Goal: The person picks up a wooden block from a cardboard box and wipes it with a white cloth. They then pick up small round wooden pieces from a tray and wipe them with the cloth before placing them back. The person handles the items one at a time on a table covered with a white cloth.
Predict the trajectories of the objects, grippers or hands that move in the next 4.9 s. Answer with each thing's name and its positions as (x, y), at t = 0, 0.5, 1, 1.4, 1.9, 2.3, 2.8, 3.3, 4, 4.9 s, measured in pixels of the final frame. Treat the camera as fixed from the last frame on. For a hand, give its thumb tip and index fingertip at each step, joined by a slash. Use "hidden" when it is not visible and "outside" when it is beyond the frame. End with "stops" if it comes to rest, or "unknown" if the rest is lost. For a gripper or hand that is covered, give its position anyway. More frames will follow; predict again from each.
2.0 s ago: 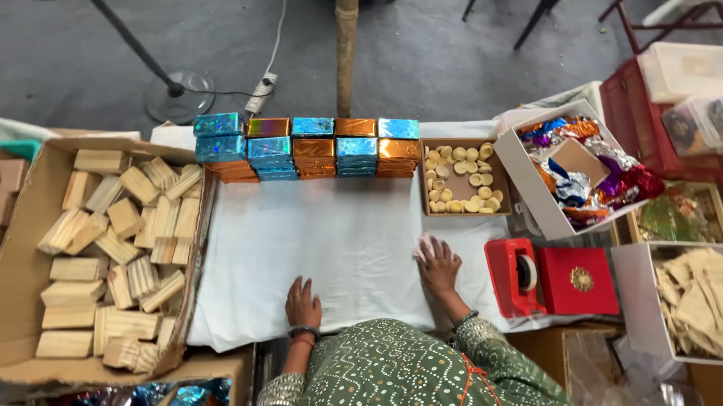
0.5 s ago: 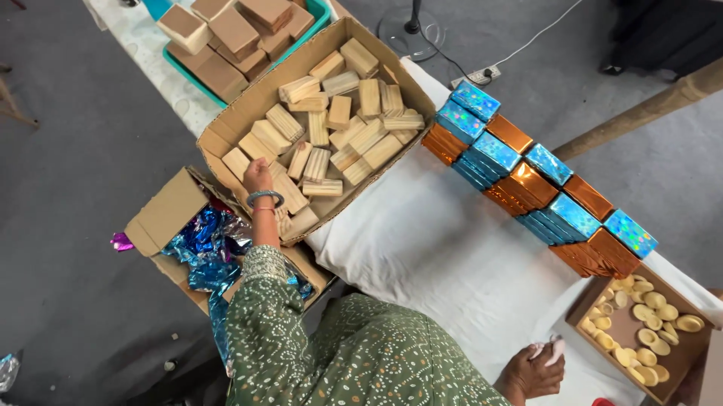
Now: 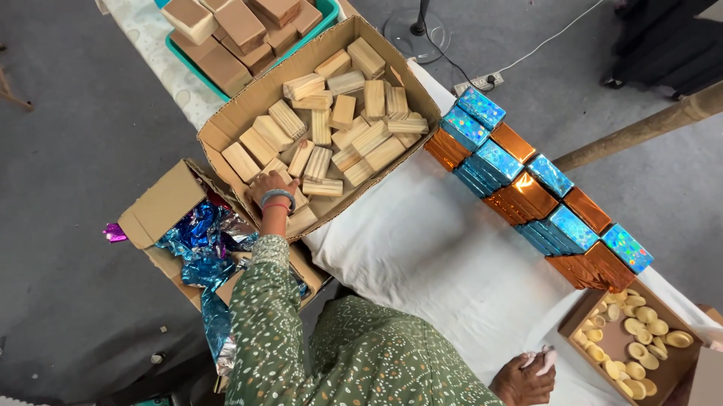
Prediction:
wooden block box with swivel lid: (258, 147) (258, 147) (258, 147) (264, 131) (264, 137) (265, 138) (432, 248) (457, 279) (460, 274) (481, 290)
small white wiping cloth: (542, 360) (540, 362) (530, 362) (523, 359) (518, 360) (517, 357) (510, 347) (472, 283) (465, 274) (483, 310)
left hand: (296, 179)/(272, 174) (258, 153)/(254, 162) (265, 144)/(253, 149) (263, 134)/(249, 137) (266, 147)/(239, 129) (255, 143)/(230, 131) (419, 245)/(415, 232) (429, 285)/(437, 256) (435, 282)/(440, 259) (451, 278)/(451, 272)
right hand: (525, 353)/(541, 355) (525, 357)/(541, 357) (514, 356)/(532, 354) (506, 353)/(522, 352) (500, 356)/(519, 351) (502, 356)/(526, 354) (498, 348)/(511, 342) (465, 295)/(477, 286) (450, 283)/(456, 267) (484, 295)/(484, 289)

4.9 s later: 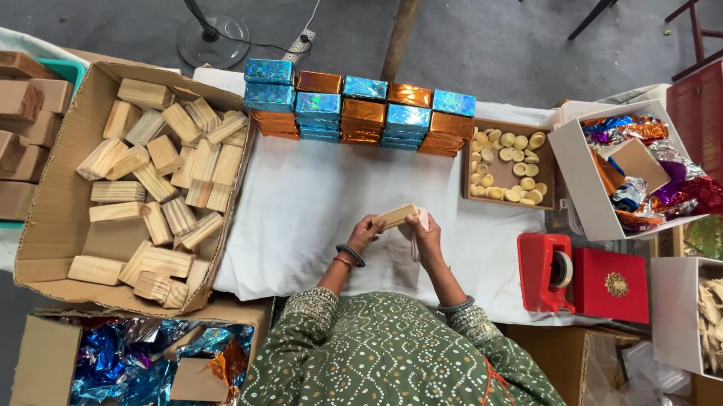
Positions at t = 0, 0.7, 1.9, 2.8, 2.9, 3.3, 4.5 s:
wooden block box with swivel lid: (396, 217) (379, 224) (374, 222) (377, 202) (375, 213) (382, 194) (366, 198)
small white wiping cloth: (420, 227) (430, 231) (385, 215) (369, 225) (385, 212) (382, 231) (375, 230)
left hand: (383, 221)/(382, 216) (365, 206)/(379, 208) (370, 199)/(381, 205) (366, 192)/(378, 199) (366, 194)/(378, 198) (375, 194)/(381, 180) (364, 200)/(377, 202)
right hand: (411, 215)/(411, 210) (418, 232)/(423, 235) (394, 224)/(382, 212) (376, 233)/(372, 219) (381, 232)/(372, 218) (379, 223)/(376, 213) (380, 239)/(374, 223)

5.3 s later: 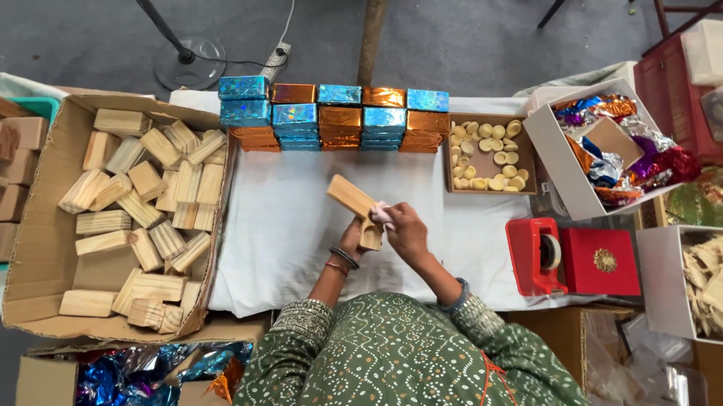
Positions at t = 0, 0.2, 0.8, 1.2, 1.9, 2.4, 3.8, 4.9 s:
wooden block box with swivel lid: (361, 211) (363, 214) (372, 212) (384, 223) (379, 215) (372, 205) (364, 210) (380, 212)
small white wiping cloth: (382, 214) (377, 224) (392, 233) (400, 230) (391, 240) (389, 245) (392, 240) (394, 215)
left hand: (360, 211)/(376, 211) (362, 213)/(377, 217) (373, 219)/(381, 215) (381, 224)/(391, 227) (376, 213)/(386, 221) (374, 214)/(375, 197) (361, 207)/(379, 209) (375, 214)/(385, 211)
right hand: (385, 221)/(384, 207) (384, 230)/(375, 218) (388, 227)/(383, 218) (403, 241)/(398, 234) (392, 252)/(385, 240) (386, 234)/(381, 226) (400, 250)/(394, 233) (391, 228)/(388, 218)

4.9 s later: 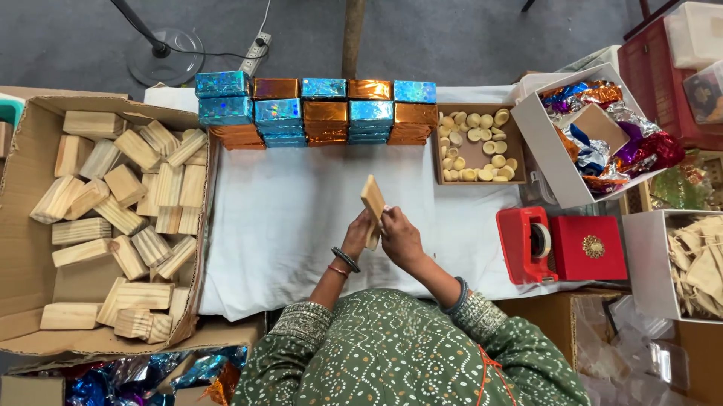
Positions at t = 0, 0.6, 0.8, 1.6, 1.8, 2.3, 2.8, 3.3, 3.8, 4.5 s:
wooden block box with swivel lid: (373, 210) (370, 215) (374, 211) (359, 202) (363, 202) (355, 212) (362, 219) (355, 224) (349, 245) (346, 242)
small white wiping cloth: (386, 212) (387, 217) (391, 239) (381, 239) (374, 239) (367, 255) (365, 256) (374, 215) (342, 209) (347, 198)
left hand: (368, 212)/(378, 208) (367, 216)/(379, 217) (366, 213)/(376, 209) (360, 209)/(368, 202) (359, 211)/(368, 204) (351, 208)/(364, 206) (359, 217)/(369, 223) (348, 230)/(349, 232) stops
right hand: (384, 226)/(381, 215) (394, 231)/(381, 225) (387, 234)/(384, 222) (376, 238)/(369, 232) (374, 242)/(367, 234) (379, 261)/(369, 246) (377, 260)/(367, 251) (378, 220)/(375, 206) (346, 211)/(339, 196) (340, 221)/(340, 213)

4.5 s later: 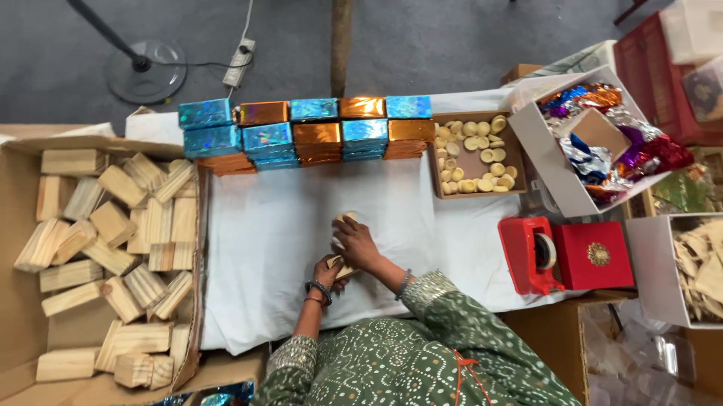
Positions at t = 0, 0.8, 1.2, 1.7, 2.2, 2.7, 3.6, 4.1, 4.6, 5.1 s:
wooden block box with swivel lid: (342, 264) (364, 233) (371, 233) (369, 241) (382, 242) (377, 251) (373, 238) (370, 236) (383, 235) (384, 227)
small white wiping cloth: (340, 221) (402, 229) (427, 230) (391, 240) (434, 226) (401, 245) (416, 235) (440, 237) (378, 249) (390, 249)
left hand: (343, 257)/(344, 256) (347, 237)/(344, 233) (352, 235)/(351, 231) (360, 237)/(358, 236) (366, 237)/(363, 234) (371, 244)/(369, 241) (355, 235)/(355, 237) (351, 235)/(352, 236) (373, 242)/(372, 234) (372, 242)/(369, 228)
right hand: (334, 246)/(334, 238) (412, 214)/(404, 214) (430, 215)/(432, 217) (393, 251)/(384, 235) (433, 231)/(428, 217) (398, 260)/(396, 229) (412, 239)/(416, 221) (436, 234)/(443, 227) (395, 255)/(387, 233) (393, 241)/(392, 232)

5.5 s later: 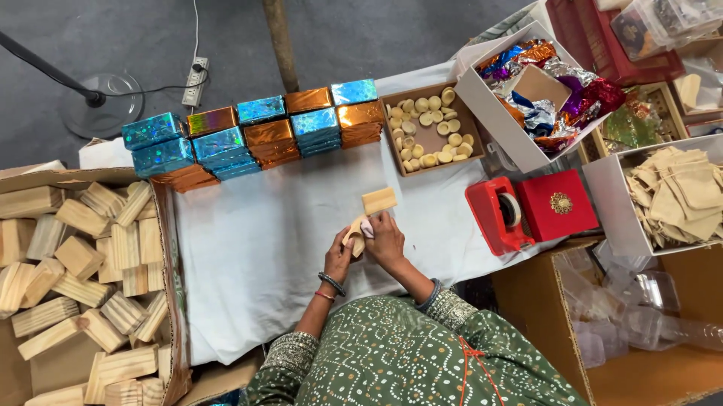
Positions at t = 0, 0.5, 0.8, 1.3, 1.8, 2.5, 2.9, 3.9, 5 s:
wooden block box with swivel lid: (361, 222) (360, 238) (359, 222) (364, 210) (338, 221) (329, 221) (351, 221) (338, 229) (347, 238)
small white wiping cloth: (367, 229) (365, 239) (369, 245) (354, 241) (343, 255) (346, 255) (353, 239) (356, 231) (365, 227)
left hand: (353, 239)/(351, 226) (351, 241)/(354, 233) (348, 238)/(344, 222) (337, 230)/(349, 219) (329, 225)/(346, 223) (319, 224)/(339, 222) (337, 230)/(346, 224) (336, 229)/(348, 222) (349, 228)/(356, 230)
right hand: (363, 231)/(367, 220) (376, 243)/(365, 235) (372, 236)/(369, 226) (353, 256)/(350, 234) (353, 265)/(341, 247) (355, 267)/(349, 247) (355, 242)/(350, 231) (356, 235)/(355, 227) (362, 221)/(356, 222)

